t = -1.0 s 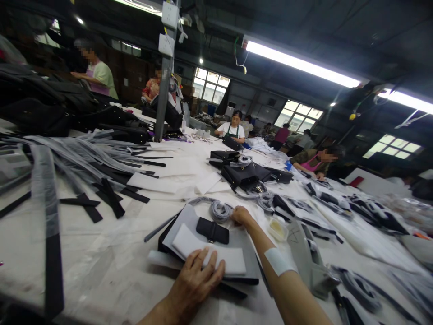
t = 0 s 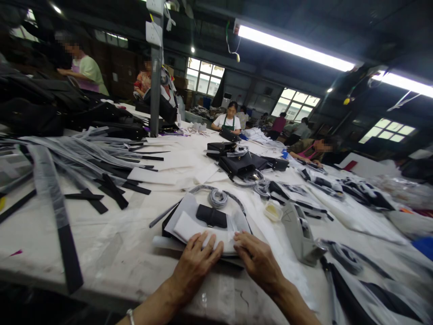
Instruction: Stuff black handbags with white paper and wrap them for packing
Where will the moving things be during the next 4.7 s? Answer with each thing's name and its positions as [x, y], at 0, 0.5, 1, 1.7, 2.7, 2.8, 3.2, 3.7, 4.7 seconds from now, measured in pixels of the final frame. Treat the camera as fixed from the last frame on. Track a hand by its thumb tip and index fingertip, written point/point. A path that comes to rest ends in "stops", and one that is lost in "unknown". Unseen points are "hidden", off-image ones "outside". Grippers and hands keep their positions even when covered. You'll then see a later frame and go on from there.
translucent plastic wrapping strip: [231, 237] [232, 244] [232, 253] [232, 248] [233, 248] [234, 250] [233, 252] [234, 255] [232, 258]
left hand: [216, 255]/[223, 244] [220, 256]/[226, 247] [224, 257]/[233, 248] [224, 259]/[234, 248] [223, 261]/[236, 253] [222, 262]/[236, 254] [221, 259]/[237, 254] [220, 260]/[237, 255] [229, 285]/[233, 261]
right hand: [238, 246]/[232, 245] [236, 260]/[227, 257] [239, 222]/[234, 217] [228, 211]/[228, 210] [241, 248]/[238, 248] [243, 288]/[239, 284] [225, 317]/[223, 295] [237, 297]/[230, 306] [242, 274]/[230, 268]

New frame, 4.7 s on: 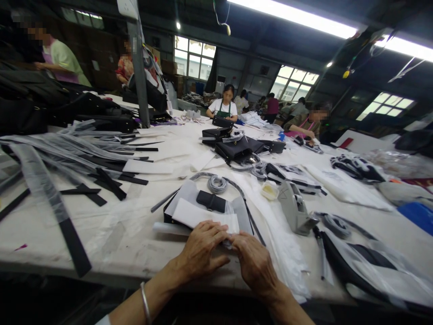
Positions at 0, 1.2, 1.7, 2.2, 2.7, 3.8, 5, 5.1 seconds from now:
translucent plastic wrapping strip: [230, 235] [230, 225] [229, 226] [231, 224] [232, 223] [229, 229] [230, 225] [230, 225]
left hand: [228, 257]/[231, 237] [222, 235]/[231, 231] [235, 250]/[237, 230] [233, 248]/[236, 232] [232, 243]/[237, 231] [231, 245]/[237, 231] [229, 243]/[236, 231] [227, 244]/[235, 230]
right hand: [239, 247]/[228, 243] [230, 222]/[232, 226] [232, 222]/[233, 225] [317, 208]/[316, 212] [310, 205]/[311, 211] [233, 228]/[230, 228] [236, 223]/[234, 229] [238, 223]/[235, 225]

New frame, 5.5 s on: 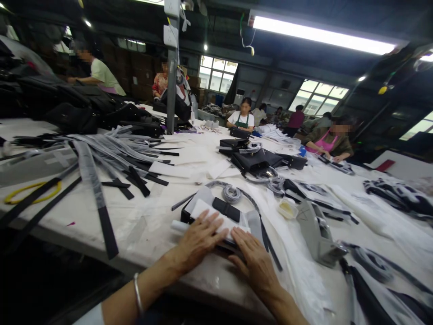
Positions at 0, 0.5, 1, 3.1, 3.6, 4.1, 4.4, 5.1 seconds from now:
black handbag wrapped in white foam: [220, 221] [230, 231] [228, 231] [221, 217] [219, 213] [231, 226] [227, 224] [223, 217]
left hand: [218, 239]/[228, 227] [205, 239]/[212, 224] [204, 236]/[208, 229] [217, 234]/[213, 229] [215, 228]/[215, 226] [210, 237]/[217, 229] [195, 232]/[208, 228] unknown
right hand: [234, 252]/[231, 232] [223, 248]/[216, 226] [217, 246]/[213, 229] unknown

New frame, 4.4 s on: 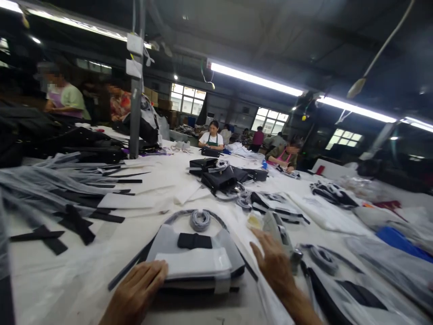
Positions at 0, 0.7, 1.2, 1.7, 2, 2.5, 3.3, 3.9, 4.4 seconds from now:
black handbag wrapped in white foam: [194, 257] [189, 249] [187, 244] [180, 240] [180, 237] [196, 245] [198, 258] [198, 257] [202, 256]
translucent plastic wrapping strip: [222, 268] [222, 268] [209, 238] [199, 228] [198, 223] [220, 242] hidden hidden hidden
translucent plastic wrapping strip: hidden hidden [247, 262] [236, 268] [198, 277] [185, 291] [191, 250] [194, 230] hidden
right hand: [256, 246]/[253, 231] [256, 227]/[254, 227] [245, 249]/[242, 252] [229, 247]/[233, 236] [200, 257]/[205, 240] [177, 314]/[178, 283] unknown

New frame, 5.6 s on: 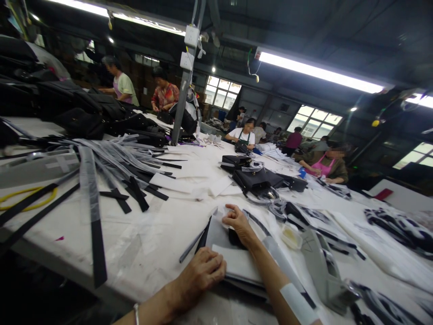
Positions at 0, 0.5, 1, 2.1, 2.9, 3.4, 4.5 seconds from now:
black handbag wrapped in white foam: [237, 257] [242, 259] [246, 259] [246, 253] [245, 253] [247, 256] [247, 257]
translucent plastic wrapping strip: [221, 218] [223, 243] [224, 260] [222, 256] [218, 256] [214, 290] [220, 266]
left hand: [223, 273]/[228, 267] [217, 270]/[227, 262] [212, 269]/[228, 259] [218, 268]/[228, 262] [207, 262]/[226, 255] [216, 262]/[227, 260] [215, 272]/[227, 261]
right hand: [223, 218]/[226, 206] [225, 254]/[224, 257] [239, 293]/[231, 287] [225, 264]/[223, 271] outside/[189, 312] outside [227, 270]/[225, 275]

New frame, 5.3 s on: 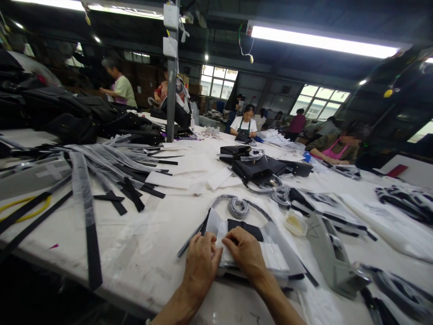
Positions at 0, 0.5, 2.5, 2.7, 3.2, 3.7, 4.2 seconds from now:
left hand: [218, 245]/[218, 246] [222, 259]/[231, 253] [208, 266]/[228, 255] [209, 267]/[229, 254] [215, 271]/[232, 256] stops

